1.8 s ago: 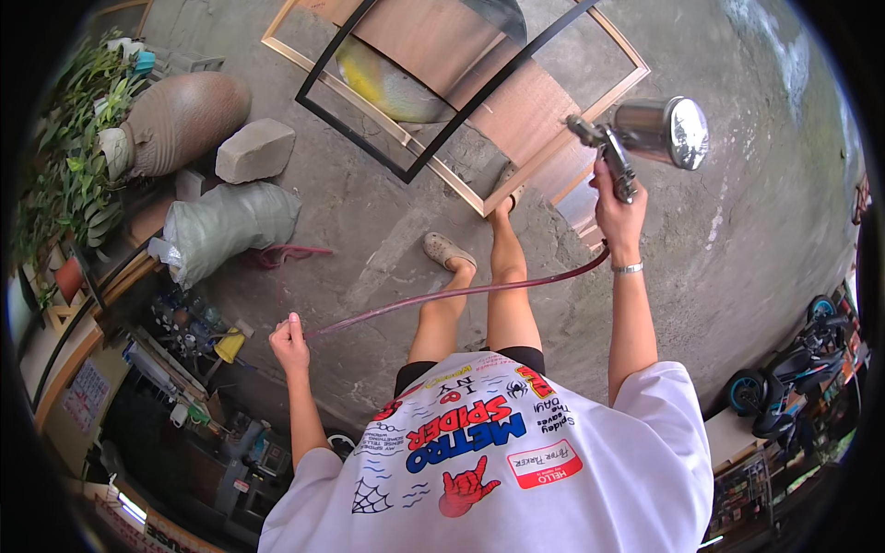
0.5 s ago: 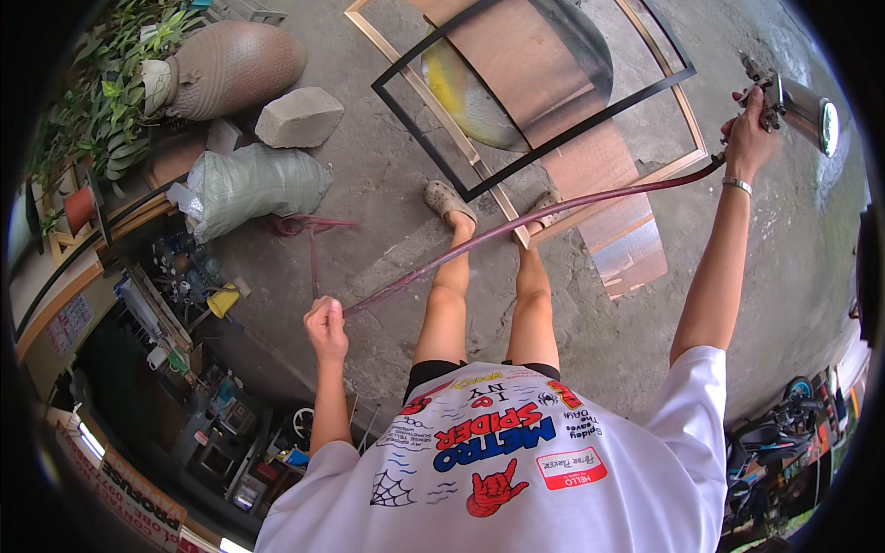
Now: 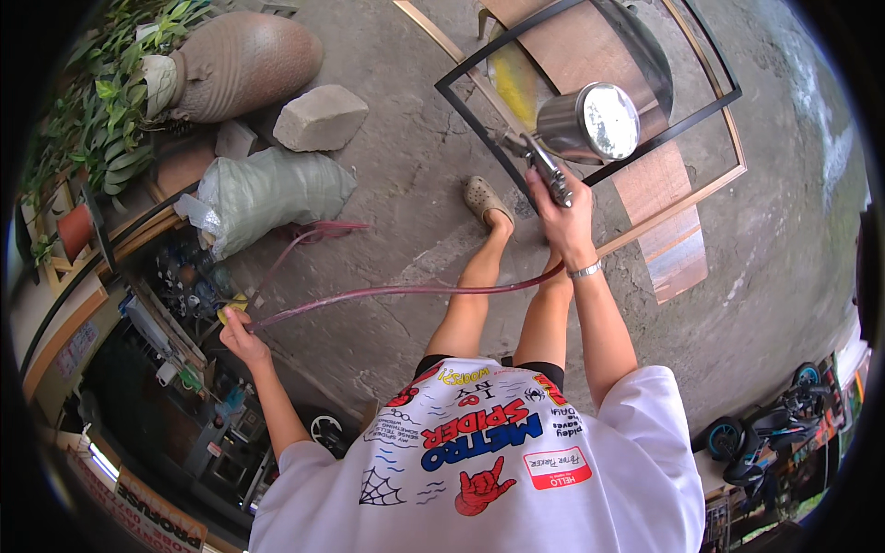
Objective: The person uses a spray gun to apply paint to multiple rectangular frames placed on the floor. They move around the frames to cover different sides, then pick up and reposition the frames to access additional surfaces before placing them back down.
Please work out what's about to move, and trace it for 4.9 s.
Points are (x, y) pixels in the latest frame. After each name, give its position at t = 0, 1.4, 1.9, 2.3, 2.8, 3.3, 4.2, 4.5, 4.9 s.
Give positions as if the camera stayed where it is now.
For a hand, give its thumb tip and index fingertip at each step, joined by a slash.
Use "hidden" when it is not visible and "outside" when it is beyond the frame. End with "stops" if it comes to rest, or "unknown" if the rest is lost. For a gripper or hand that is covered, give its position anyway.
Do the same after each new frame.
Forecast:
silver spray gun with paint cup: (560, 142) (704, 7) (492, 109) (655, 10) (782, 70) (514, 393) (399, 227) (363, 178) (497, 324)
red air hose: (401, 289) (499, 197) (336, 250) (414, 170) (454, 48) (350, 154) (240, 150) (234, 148) (301, 189)
left hand: (224, 310)/(247, 329) (258, 202)/(269, 234) (189, 191)/(203, 216) (213, 180)/(221, 210) (204, 85)/(211, 125) (216, 40)/(199, 67) (98, 142)/(111, 160) (100, 145)/(111, 163) (140, 152)/(144, 170)
right hand: (528, 176)/(539, 180) (681, 20)/(681, 38) (456, 158)/(477, 162) (621, 27)/(634, 54) (748, 42)/(726, 51) (509, 362)/(505, 348) (360, 209)/(366, 212) (325, 177)/(343, 177) (479, 292)/(470, 285)

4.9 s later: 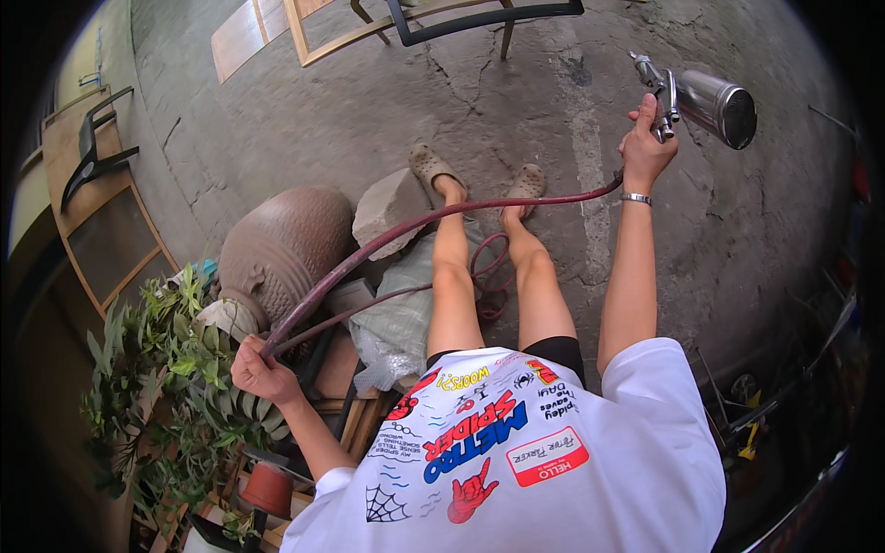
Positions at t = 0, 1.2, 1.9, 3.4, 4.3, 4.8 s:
silver spray gun with paint cup: (686, 100) (568, 57) (680, 54) outside hidden hidden
red air hose: (429, 217) (368, 213) (421, 190) (335, 179) (53, 387) (559, 84)
left hand: (239, 347)/(265, 364) (183, 311)/(210, 328) (176, 243)/(202, 273) (194, 196)/(205, 226) unknown
right hand: (644, 96)/(634, 110) (520, 80)/(525, 101) (639, 61)/(632, 81) (351, 38)/(388, 30) unknown

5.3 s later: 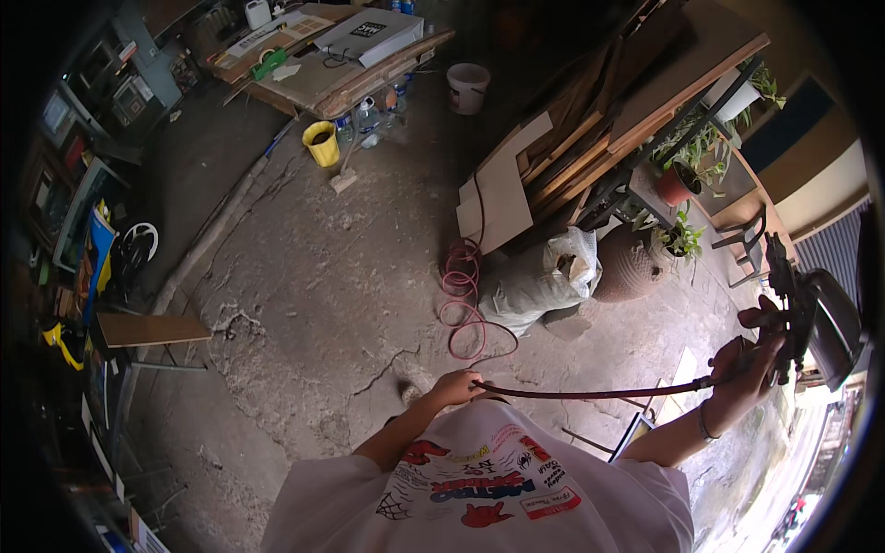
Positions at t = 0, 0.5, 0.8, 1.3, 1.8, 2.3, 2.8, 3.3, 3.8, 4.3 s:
silver spray gun with paint cup: (802, 315) (608, 41) outside outside outside outside outside (597, 9) (598, 18) (600, 16)
red air hose: (581, 395) (500, 282) (404, 67) (440, 5) outside outside outside (502, 159) stops
left hand: (481, 390)/(476, 383) (397, 306)/(393, 304) (373, 220)/(371, 220) (394, 120)/(391, 124) (459, 65)/(458, 72) (478, 38)/(477, 45) (498, 24)/(496, 28) (533, 18)/(533, 21) (614, 48)/(616, 49) (619, 56)/(621, 59)
right hand: (786, 337)/(769, 300) (580, 52)/(577, 55) outside outside outside outside outside (587, 6)/(588, 9) (592, 13)/(594, 20) (594, 11)/(594, 19)

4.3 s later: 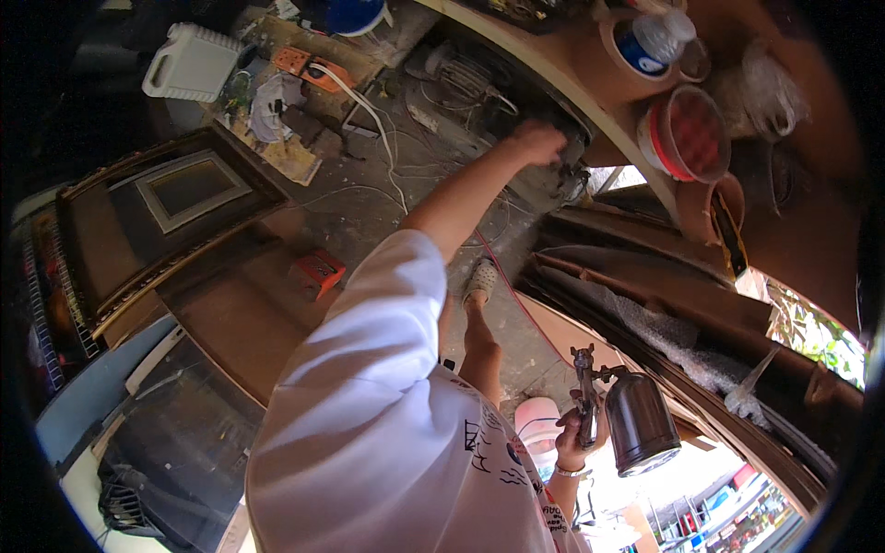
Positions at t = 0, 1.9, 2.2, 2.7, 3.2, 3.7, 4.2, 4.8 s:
silver spray gun with paint cup: (615, 405) (557, 357) (556, 350) (559, 352) (565, 356) (565, 351) (563, 354) (556, 346)
left hand: (555, 164)/(552, 151) (306, 47)/(300, 45) (303, 48)/(298, 48) (295, 54)/(289, 50) (283, 48)/(282, 43) stops
right hand: (572, 418)/(587, 392) (501, 368)/(517, 352) (504, 362)/(518, 350) (503, 369)/(528, 340) (512, 371)/(536, 342) (513, 367)/(538, 337) (511, 371)/(537, 340) (504, 365)/(530, 335)

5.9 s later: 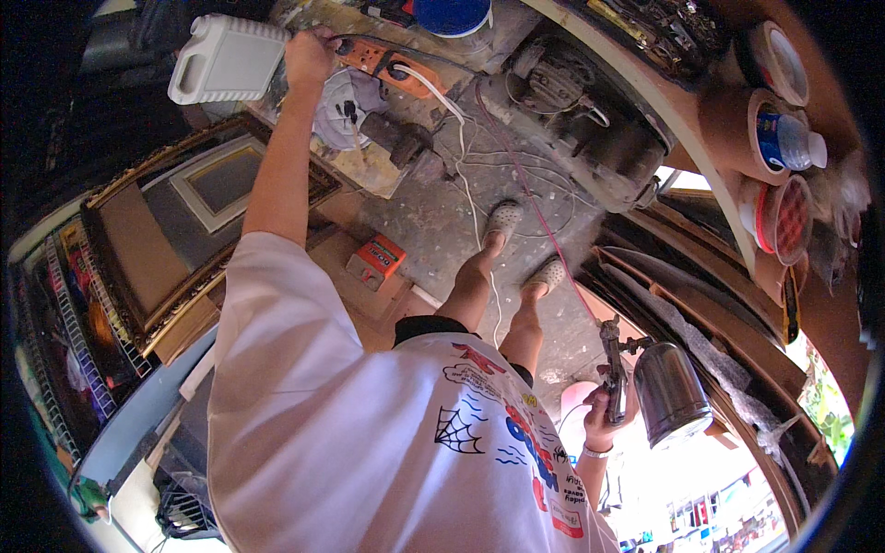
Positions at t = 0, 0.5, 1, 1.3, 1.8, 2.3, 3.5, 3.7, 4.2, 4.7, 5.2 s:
silver spray gun with paint cup: (642, 377) (649, 378) (645, 411) (653, 427) (653, 519) outside (671, 551) (689, 549) (729, 527) (765, 502) (797, 482)
red air hose: (563, 261) (563, 261) (563, 261) (563, 261) (657, 438) (578, 396) (637, 420) (644, 428) (680, 445) (718, 434) (749, 427)
left hand: (340, 41)/(331, 36) (345, 41)/(338, 39) (346, 31)/(322, 10) (538, 214)/(540, 187) (583, 471)/(604, 465) (613, 459)/(617, 452) (697, 443)/(697, 437) (698, 446)/(697, 439) (719, 456)/(715, 450) (749, 445)/(745, 441) (775, 430)/(771, 428)
right hand: (599, 393)/(618, 359) (609, 391)/(624, 358) (603, 409)/(627, 388) (620, 423)/(639, 419) (646, 514)/(656, 514) outside (679, 542)/(679, 540) (696, 540)/(695, 537) (732, 521)/(731, 519) (767, 498)/(765, 495) (798, 477)/(797, 474)

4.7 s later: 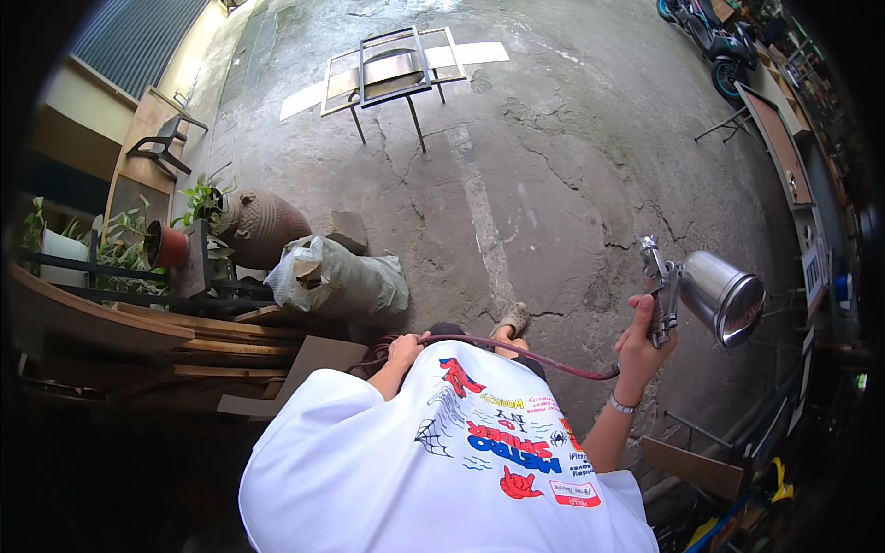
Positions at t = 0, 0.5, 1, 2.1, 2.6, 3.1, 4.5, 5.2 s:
silver spray gun with paint cup: (693, 292) (695, 62) outside outside outside outside (345, 14) (377, 10)
red air hose: (519, 351) (579, 265) (608, 183) (554, 48) (502, 28) (452, 37) (442, 46) (478, 43)
left hand: (432, 338)/(423, 344) (495, 219)/(489, 234) (512, 115)/(505, 121) (515, 55)/(520, 63) (531, 27)/(544, 31) (477, 2)/(481, 2) outside outside
right hand: (649, 294)/(637, 299) (669, 62)/(666, 69) outside outside outside outside (357, 13)/(357, 17) (390, 7)/(390, 8)

